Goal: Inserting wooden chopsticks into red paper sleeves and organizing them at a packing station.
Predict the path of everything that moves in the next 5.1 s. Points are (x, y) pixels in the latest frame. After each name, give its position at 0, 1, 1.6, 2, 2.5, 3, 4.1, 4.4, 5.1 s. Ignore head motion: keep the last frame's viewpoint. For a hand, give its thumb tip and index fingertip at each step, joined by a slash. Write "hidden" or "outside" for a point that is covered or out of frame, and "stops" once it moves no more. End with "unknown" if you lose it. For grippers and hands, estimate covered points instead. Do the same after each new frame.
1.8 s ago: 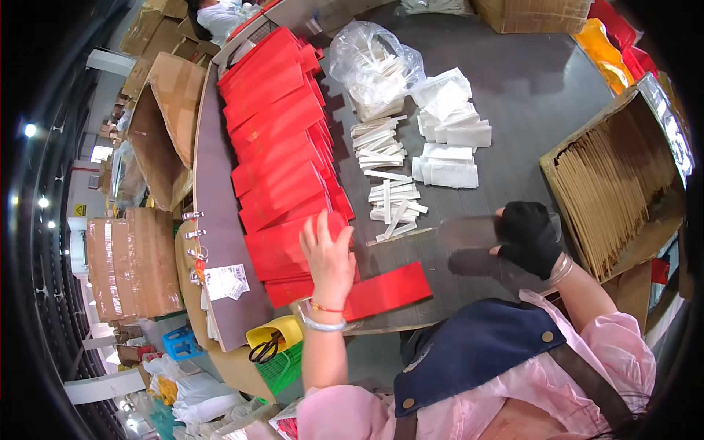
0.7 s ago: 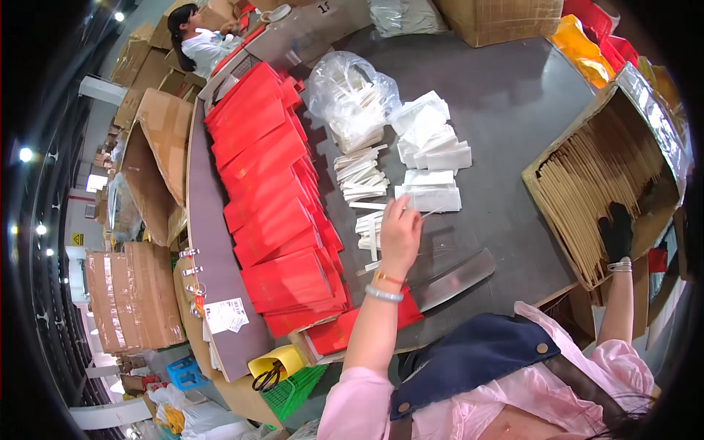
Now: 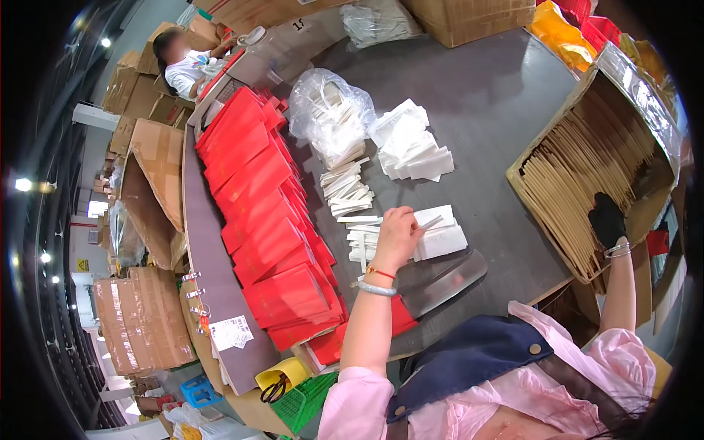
long metal guide strip: (442, 289) (442, 289) (461, 274) (479, 270) (484, 267) stops
red paper sleeve: (361, 330) (365, 329) (361, 328) (348, 316) (342, 339) (356, 330) (335, 316) (327, 323) (332, 324)
wooden chopstick: hidden (445, 286) hidden hidden hidden hidden hidden hidden (368, 331)
left hand: (420, 233)/(415, 229) (434, 314)/(418, 286) (413, 315)/(414, 301) (373, 324)/(370, 304) (371, 346)/(354, 321) (381, 339)/(370, 310) (362, 330)/(358, 286) (349, 338)/(350, 300) (349, 334)/(349, 296)
right hand: (595, 212)/(596, 206) (472, 278)/(471, 273) (468, 295)/(463, 261) (450, 299)/(439, 275) (379, 339)/(377, 332) (388, 329)/(387, 323) (381, 316)/(385, 312) (371, 330)/(372, 324) (386, 320)/(382, 314)

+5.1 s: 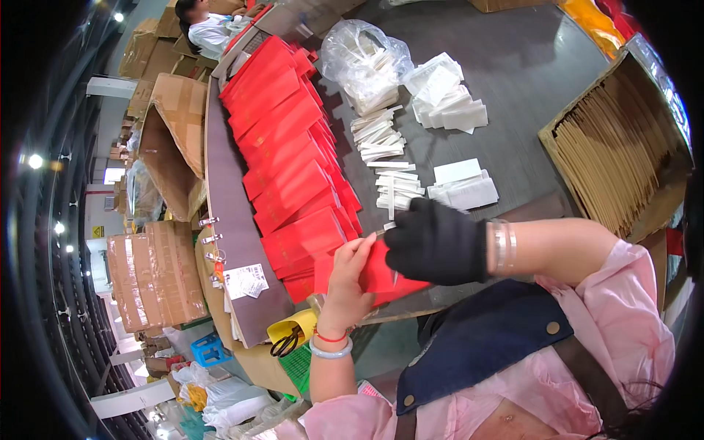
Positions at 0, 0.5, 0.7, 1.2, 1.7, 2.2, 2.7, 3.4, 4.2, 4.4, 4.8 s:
red paper sleeve: (354, 271) (348, 269) (348, 270) (388, 235) (420, 229) (397, 237) (395, 251) (304, 238) stops
wooden chopstick: (395, 275) (471, 230) (473, 231) (593, 268) hidden hidden hidden hidden hidden hidden hidden
wooden chopstick: hidden hidden hidden hidden hidden (597, 149) (498, 232) hidden hidden hidden hidden
pair of wooden chopsticks: hidden hidden hidden hidden hidden hidden hidden hidden (590, 140) (511, 183) (494, 215)
folded white napkin: hidden hidden hidden hidden hidden hidden hidden hidden hidden (446, 176) (481, 245)
left hand: (371, 283)/(375, 240) (382, 274)/(374, 231) (384, 275)/(375, 231) (426, 242)/(427, 197) (444, 243)/(450, 194) (407, 247)/(405, 195) (402, 259)/(395, 206) (391, 233)/(381, 215) (441, 184)/(434, 172) (444, 185)/(434, 179) (459, 245)/(444, 229)
right hand: (415, 265)/(412, 257) (530, 211)/(528, 208) (533, 213)/(531, 210) (623, 297)/(623, 298) (617, 229)/(621, 216) (622, 201)/(623, 198) (576, 220)/(571, 212) (614, 183)/(620, 167) (607, 197)/(610, 183) (550, 212)/(548, 205) (529, 239)/(526, 204)

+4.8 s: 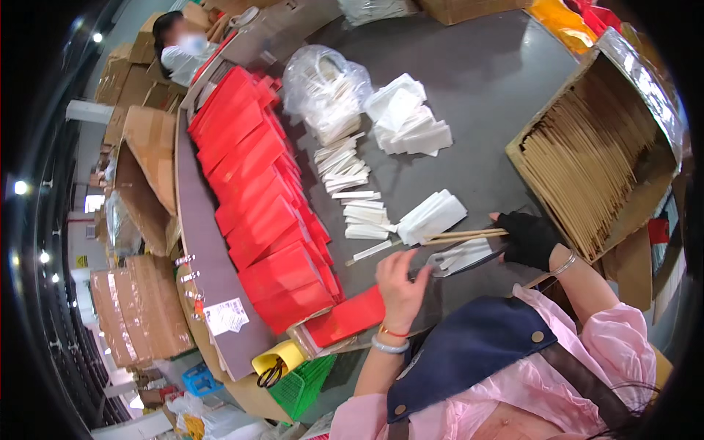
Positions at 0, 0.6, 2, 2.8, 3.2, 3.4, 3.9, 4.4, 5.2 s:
long metal guide strip: (475, 254) (475, 254) (478, 227) (472, 251) (447, 269) (432, 277) (449, 265) (449, 265) (458, 247)
red paper sleeve: (357, 313) (357, 314) (295, 280) (273, 272) stops
pair of wooden chopsticks: (464, 235) (448, 267) hidden hidden hidden hidden hidden hidden hidden
folded white napkin: hidden hidden hidden hidden hidden hidden (426, 217) (446, 262) hidden
left hand: (430, 269)/(413, 255) (410, 288)/(367, 274) (346, 281)/(343, 266) (413, 287)/(371, 271) (411, 286)/(372, 267) (377, 261)/(365, 251) (429, 233)/(419, 223) (433, 275)/(423, 266) (427, 288)/(425, 258)
right hand: (502, 256)/(497, 221) (485, 273)/(475, 240) (482, 255)/(477, 219) (471, 273)/(464, 239) (435, 298)/(423, 265) (453, 269)/(444, 239) (591, 186)/(593, 177) (579, 189)/(577, 181) (440, 280)/(437, 255)

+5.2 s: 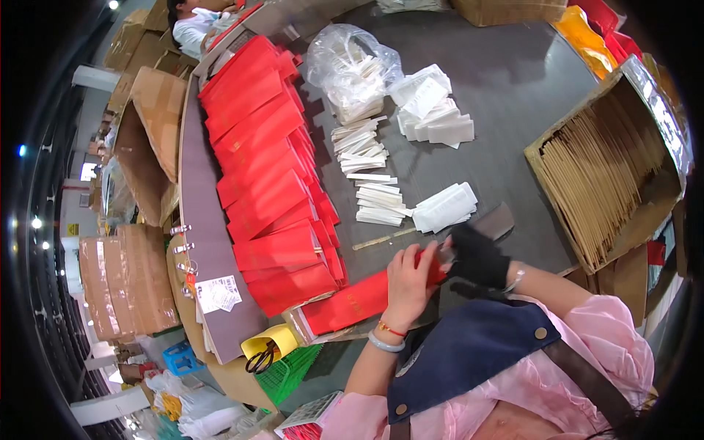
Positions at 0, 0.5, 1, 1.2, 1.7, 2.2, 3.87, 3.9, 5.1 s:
long metal guide strip: (468, 242) (481, 237) (451, 262) (437, 267) (443, 259) (443, 259) (469, 240) (471, 232) (454, 257)
red paper sleeve: (365, 297) (274, 252) (274, 252) (274, 252) (274, 252) (274, 252) (274, 252) (274, 252) hidden
red paper sleeve: hidden (368, 298) (358, 299) (357, 301) (357, 301) (357, 301) (336, 287) (323, 282) (280, 257)
left hand: (433, 281)/(435, 249) (371, 270)/(353, 249) (418, 279)/(377, 256) (392, 243)/(373, 222) (379, 238)/(374, 234) (428, 226)/(422, 213) (398, 281)/(401, 271) (377, 274)/(379, 264) (406, 234)/(403, 235)
right hand: (448, 273)/(448, 248) (485, 258)/(488, 221) (443, 290)/(438, 254) (457, 268)/(451, 235) (603, 208)/(606, 196) (607, 204)/(610, 194) (474, 265)/(471, 231) (479, 258)/(479, 222) (593, 203)/(598, 190)

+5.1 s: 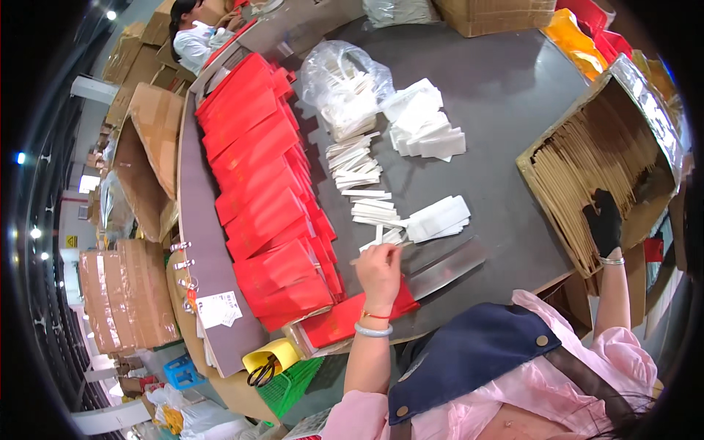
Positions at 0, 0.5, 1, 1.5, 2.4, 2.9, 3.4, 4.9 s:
long metal guide strip: (442, 271) (442, 271) (442, 271) (442, 271) (469, 259) (436, 280) (445, 271) (454, 267)
red paper sleeve: (357, 315) (357, 315) (354, 319) (360, 315) (268, 262) stops
folded white napkin: hidden (425, 220) (441, 273) (443, 271) hidden hidden hidden hidden
left hand: (399, 249)/(396, 251) (424, 235)/(418, 222) (419, 294)/(407, 271) (428, 297)/(416, 266) (411, 290)/(365, 274) (381, 264)/(369, 258) (415, 238)/(409, 227) (426, 296)/(431, 272)
right hand: (584, 207)/(589, 194) (581, 217)/(584, 208) (496, 253)/(488, 243) (460, 267)/(459, 257) (472, 280)/(466, 246) (467, 264)/(463, 231) (589, 212)/(590, 203) (456, 283)/(446, 253)

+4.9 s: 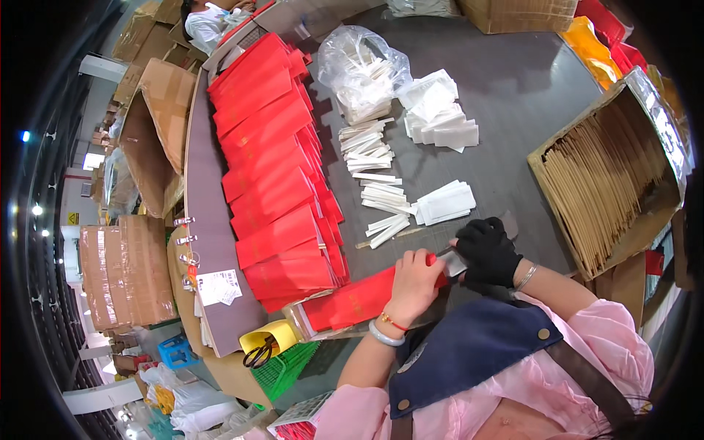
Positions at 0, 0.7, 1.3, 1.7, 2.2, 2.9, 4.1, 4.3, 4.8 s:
long metal guide strip: (462, 256) (480, 248) (482, 256) (451, 266) (451, 261) (451, 261) (475, 238) (461, 253) (482, 245)
red paper sleeve: (368, 295) (278, 239) (278, 240) (278, 240) (278, 240) (278, 240) (278, 240) (278, 240) hidden
red paper sleeve: hidden (364, 294) (357, 297) (359, 293) (361, 296) (361, 296) (368, 293) (367, 294) (280, 245)
left hand: (432, 283)/(439, 259) (317, 246)/(305, 230) (420, 277)/(379, 255) (415, 271)/(385, 249) (386, 240)/(382, 239) (433, 213)/(427, 200) (441, 279)/(431, 244) (432, 284)/(440, 259) (407, 273)/(372, 251)
right hand: (463, 273)/(456, 241) (479, 266)/(479, 233) (480, 276)/(474, 243) (442, 289)/(434, 257) (601, 219)/(605, 208) (605, 216)/(607, 211) (453, 266)/(448, 252) (459, 271)/(456, 240) (483, 265)/(484, 229)

